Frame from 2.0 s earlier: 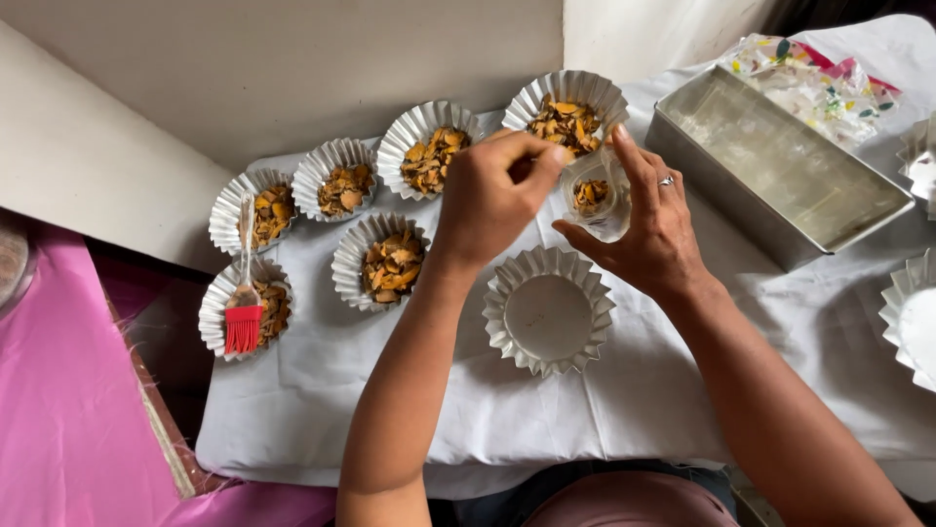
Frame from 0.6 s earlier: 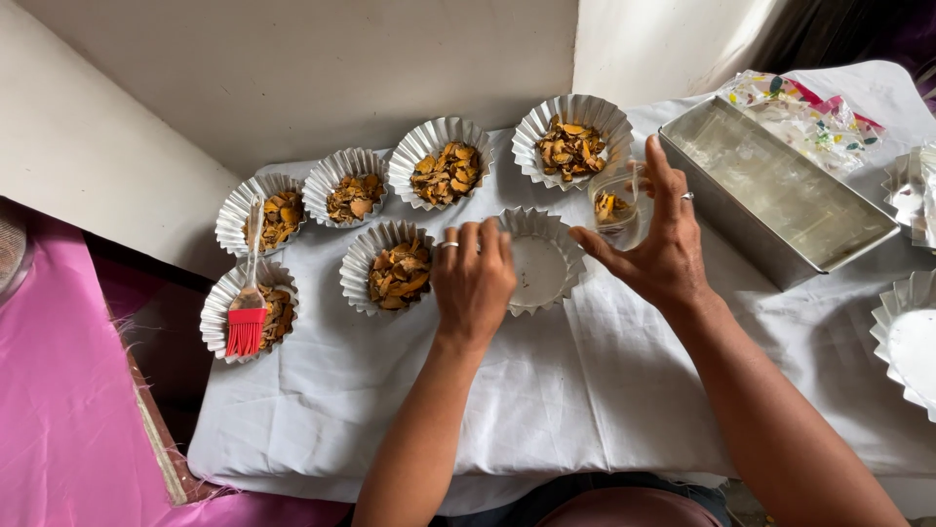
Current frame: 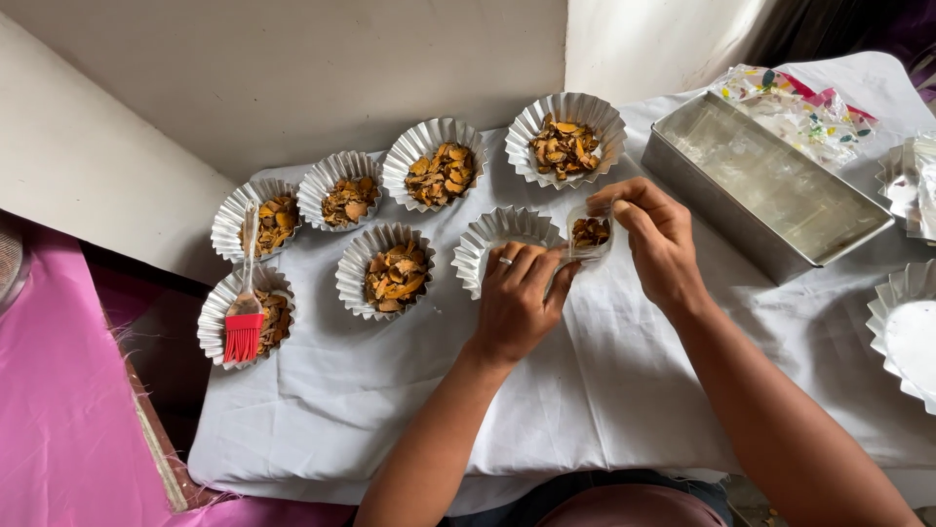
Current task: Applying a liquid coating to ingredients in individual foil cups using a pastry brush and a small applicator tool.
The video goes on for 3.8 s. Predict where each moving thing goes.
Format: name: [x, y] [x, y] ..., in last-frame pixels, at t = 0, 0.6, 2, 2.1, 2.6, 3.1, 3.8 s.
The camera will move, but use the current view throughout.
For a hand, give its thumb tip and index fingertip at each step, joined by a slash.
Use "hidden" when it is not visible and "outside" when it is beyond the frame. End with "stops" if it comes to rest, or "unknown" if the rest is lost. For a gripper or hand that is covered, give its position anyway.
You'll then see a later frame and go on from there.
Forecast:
clear plastic pouch of dried slices: [589, 233] [613, 211] [553, 284] [552, 285] [553, 287] [558, 288] [552, 280]
left hand: [582, 265]/[564, 256] [560, 262]/[551, 240] [554, 256]/[551, 254] [557, 256]/[552, 255] [547, 254]/[550, 260] [547, 252]/[548, 258] [520, 240]/[532, 247]
right hand: [613, 204]/[593, 201] [647, 174]/[632, 168] [559, 252]/[561, 261] [561, 250]/[564, 259] [563, 246]/[573, 262] [565, 248]/[579, 263] [581, 229]/[585, 243]

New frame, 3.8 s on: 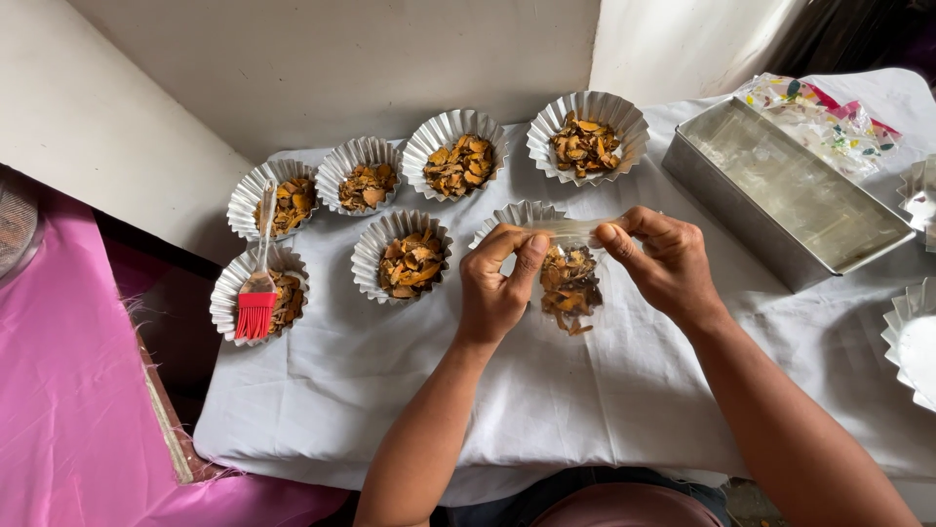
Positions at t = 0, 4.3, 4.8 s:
clear plastic pouch of dried slices: [569, 278] [911, 328] [911, 328]
fluted metal cup: [526, 249] [596, 271] [671, 232]
left hand: [540, 236]/[551, 243] [603, 326]/[606, 336] [675, 276]/[669, 292]

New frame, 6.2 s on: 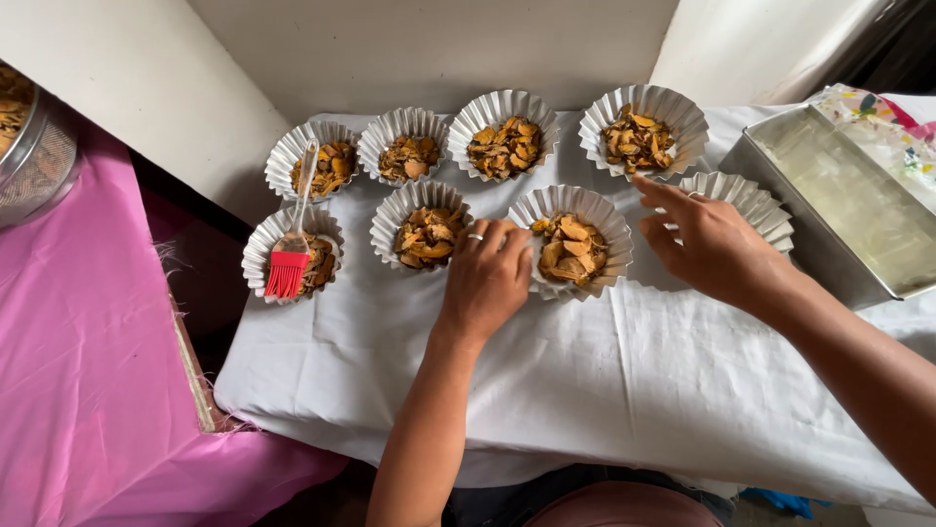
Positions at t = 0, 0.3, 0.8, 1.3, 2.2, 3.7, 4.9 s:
red pastry brush with clear handle: [297, 228] [297, 228] [297, 228] [301, 193] [177, 171] [492, 217] [474, 206]
left hand: [531, 248]/[524, 240] [576, 295]/[553, 272] [534, 241]/[514, 224] [295, 202]/[277, 206] [221, 180]/[210, 185] [522, 201]/[508, 189] [504, 192]/[493, 179]
right hand: [648, 229]/[635, 178] [631, 255]/[612, 216] [635, 236]/[634, 198] [629, 233]/[625, 209] [575, 217]/[582, 218] [720, 218]/[713, 224] [576, 250]/[568, 238]

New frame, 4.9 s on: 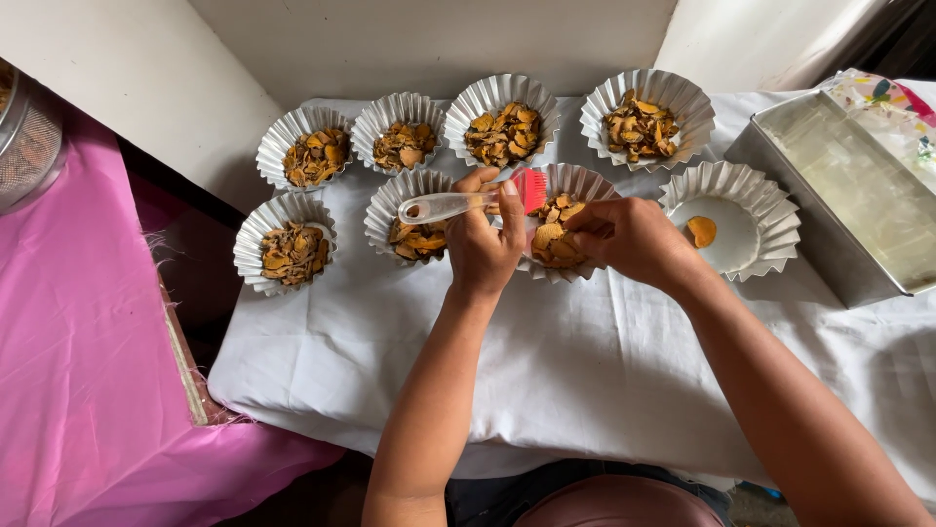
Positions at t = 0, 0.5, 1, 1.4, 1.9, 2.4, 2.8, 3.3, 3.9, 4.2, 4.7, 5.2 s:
red pastry brush with clear handle: [475, 201] [461, 207] [462, 221] [474, 202] [477, 202] [476, 201] [524, 222] [492, 224] [478, 213] [480, 213] [505, 240] [475, 228]
dried orange slice: [572, 215] [589, 205] [591, 197] [669, 178] [682, 223] stops
dried orange slice: hidden hidden hidden hidden hidden hidden hidden [600, 205] [602, 217] [599, 220] [599, 200] [669, 180]
left hand: [507, 185]/[495, 171] [500, 194]/[486, 178] [508, 201]/[494, 191] [509, 189]/[497, 182] [511, 188]/[496, 175] [509, 184]/[499, 172] [549, 213]/[539, 202] [533, 207]/[528, 198] [513, 195]/[503, 187] [515, 194]/[504, 187] [546, 224]/[535, 217] [507, 205]/[492, 197]
right hand: [581, 244]/[572, 232] [599, 210]/[592, 192] [617, 203]/[606, 186] [687, 187]/[673, 166] [651, 220]/[650, 196] [577, 225]/[581, 229] [599, 206]/[593, 208] [610, 203]/[603, 201] [604, 210]/[601, 199] [608, 220]/[596, 203] [616, 201]/[605, 200] [673, 187]/[667, 184]

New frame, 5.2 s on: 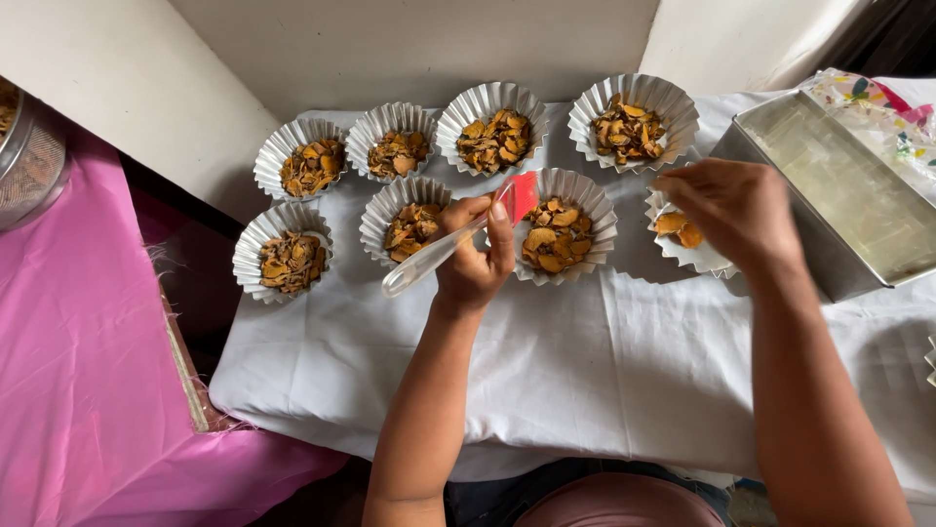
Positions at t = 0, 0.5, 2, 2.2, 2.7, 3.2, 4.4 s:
red pastry brush with clear handle: [467, 233] [464, 227] [506, 235] [511, 236] [451, 220] [498, 249] [491, 223]
left hand: [497, 210]/[482, 202] [494, 200]/[486, 192] [530, 224]/[525, 212] [532, 219]/[528, 211] [479, 198]/[464, 185] [539, 230]/[528, 219] [515, 212]/[504, 199]
right hand: [660, 188]/[655, 186] [567, 231]/[565, 227] [595, 229]/[572, 204] [587, 227]/[569, 206] [521, 244]/[530, 232] [575, 220]/[571, 209] [591, 212]/[598, 183]

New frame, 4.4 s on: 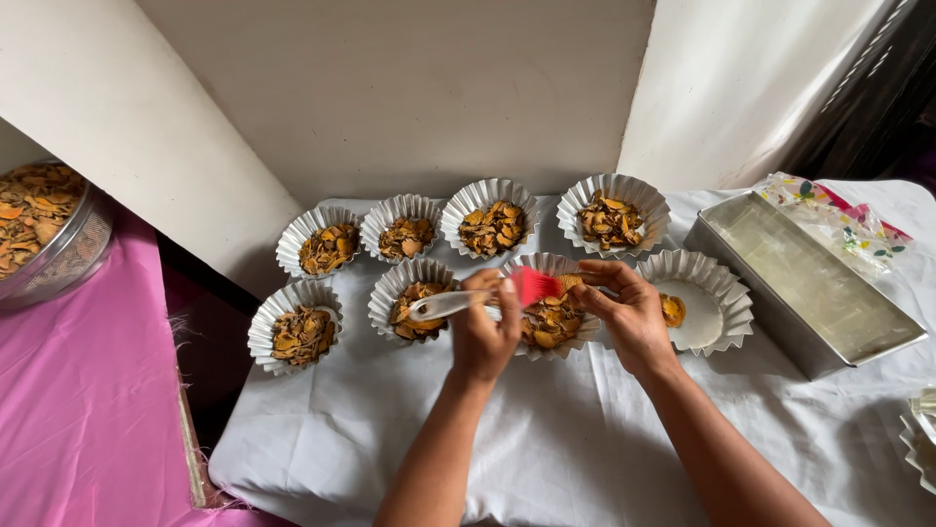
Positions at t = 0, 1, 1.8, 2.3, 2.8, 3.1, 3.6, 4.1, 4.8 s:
red pastry brush with clear handle: [487, 296] [463, 290] [491, 291] [476, 300] [476, 294] [478, 290] [469, 283] [464, 283] [446, 281]
dried orange slice: [572, 284] [688, 301] [688, 301] [688, 301] [688, 301] [688, 301] hidden hidden hidden
dried orange slice: hidden hidden hidden [558, 281] [560, 276] [574, 267] [700, 298] stops
left hand: [508, 285]/[499, 274] [493, 274]/[482, 262] [513, 283]/[503, 274] [505, 285]/[492, 274] [507, 284]/[499, 269] [509, 277]/[500, 265] [496, 272]/[484, 258] [491, 273]/[481, 259] [474, 267]/[464, 257]
right hand: [577, 286]/[582, 260] [546, 330]/[543, 319] [570, 287]/[567, 280] [567, 285]/[564, 272] [567, 290]/[576, 263] [583, 279]/[591, 255] [610, 277]/[610, 264] [557, 297]/[560, 289] [594, 282]/[599, 251]

